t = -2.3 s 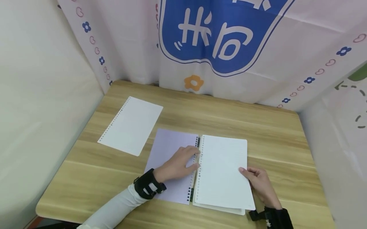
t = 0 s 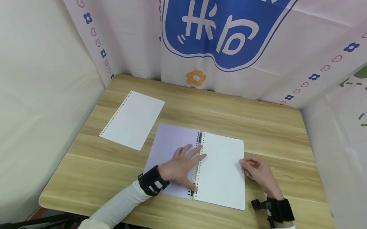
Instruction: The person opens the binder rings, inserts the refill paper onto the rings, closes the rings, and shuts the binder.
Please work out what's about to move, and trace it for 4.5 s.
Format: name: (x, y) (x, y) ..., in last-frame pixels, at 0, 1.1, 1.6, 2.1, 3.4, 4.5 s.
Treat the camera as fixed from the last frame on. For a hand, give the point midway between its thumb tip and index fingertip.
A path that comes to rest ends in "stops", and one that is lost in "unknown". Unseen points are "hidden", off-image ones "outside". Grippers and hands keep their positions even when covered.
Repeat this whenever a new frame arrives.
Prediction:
white punched refill sheet: (134, 119) (134, 119) (134, 120) (133, 121) (131, 117) (164, 124)
left hand: (197, 171) (130, 114) (113, 114) (108, 115) (103, 110) (139, 120)
right hand: (235, 161) (153, 149) (136, 159) (136, 160) (136, 158) (181, 123)

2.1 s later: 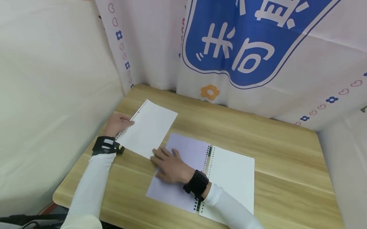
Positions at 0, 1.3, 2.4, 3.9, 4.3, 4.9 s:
white punched refill sheet: (148, 128) (147, 124) (178, 133) (235, 182) (233, 182) (232, 184)
left hand: (126, 121) (122, 115) (154, 127) (206, 164) (210, 163) (210, 163)
right hand: (148, 165) (149, 163) (194, 133) (251, 180) (248, 181) (248, 182)

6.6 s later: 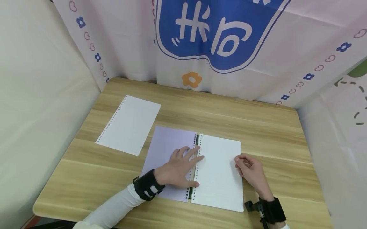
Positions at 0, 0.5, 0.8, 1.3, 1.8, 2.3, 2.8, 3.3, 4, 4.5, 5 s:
white punched refill sheet: (130, 124) (130, 124) (130, 124) (129, 126) (126, 124) (138, 124) (161, 132) (178, 139) (205, 154) (223, 164) (221, 169)
left hand: (196, 168) (155, 130) (123, 116) (106, 115) (103, 117) (116, 120) (138, 126) (153, 134) (176, 151) (186, 154) (197, 158)
right hand: (229, 158) (180, 148) (149, 155) (133, 159) (136, 152) (155, 127) (173, 129) (193, 137) (220, 150) (234, 159) (234, 164)

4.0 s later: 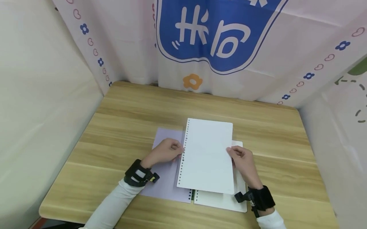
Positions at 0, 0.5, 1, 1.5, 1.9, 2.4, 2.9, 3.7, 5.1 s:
white punched refill sheet: (207, 155) (224, 164) (223, 169) stops
left hand: (178, 151) (187, 155) (199, 158) (199, 155) (200, 167) unknown
right hand: (222, 150) (236, 159) (236, 164) (235, 164) (236, 163) (237, 167) (241, 163) (199, 136) (198, 137)

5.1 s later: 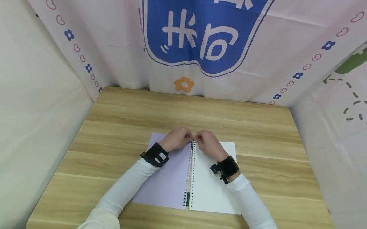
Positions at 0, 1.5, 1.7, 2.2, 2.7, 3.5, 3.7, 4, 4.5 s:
left hand: (187, 140) (186, 149) (185, 155) (183, 190) (181, 193) (183, 193) (184, 193) (184, 193) (181, 203)
right hand: (190, 140) (190, 149) (190, 153) (186, 187) (187, 193) (187, 193) (187, 193) (187, 193) (187, 206)

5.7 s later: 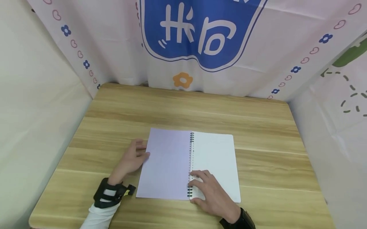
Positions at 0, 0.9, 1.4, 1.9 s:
ring binder with lavender cover: (191, 164) (189, 157) (189, 157) (195, 157)
left hand: (142, 147) (140, 150) (153, 145) (183, 156)
right hand: (184, 194) (185, 178) (195, 146) (190, 135)

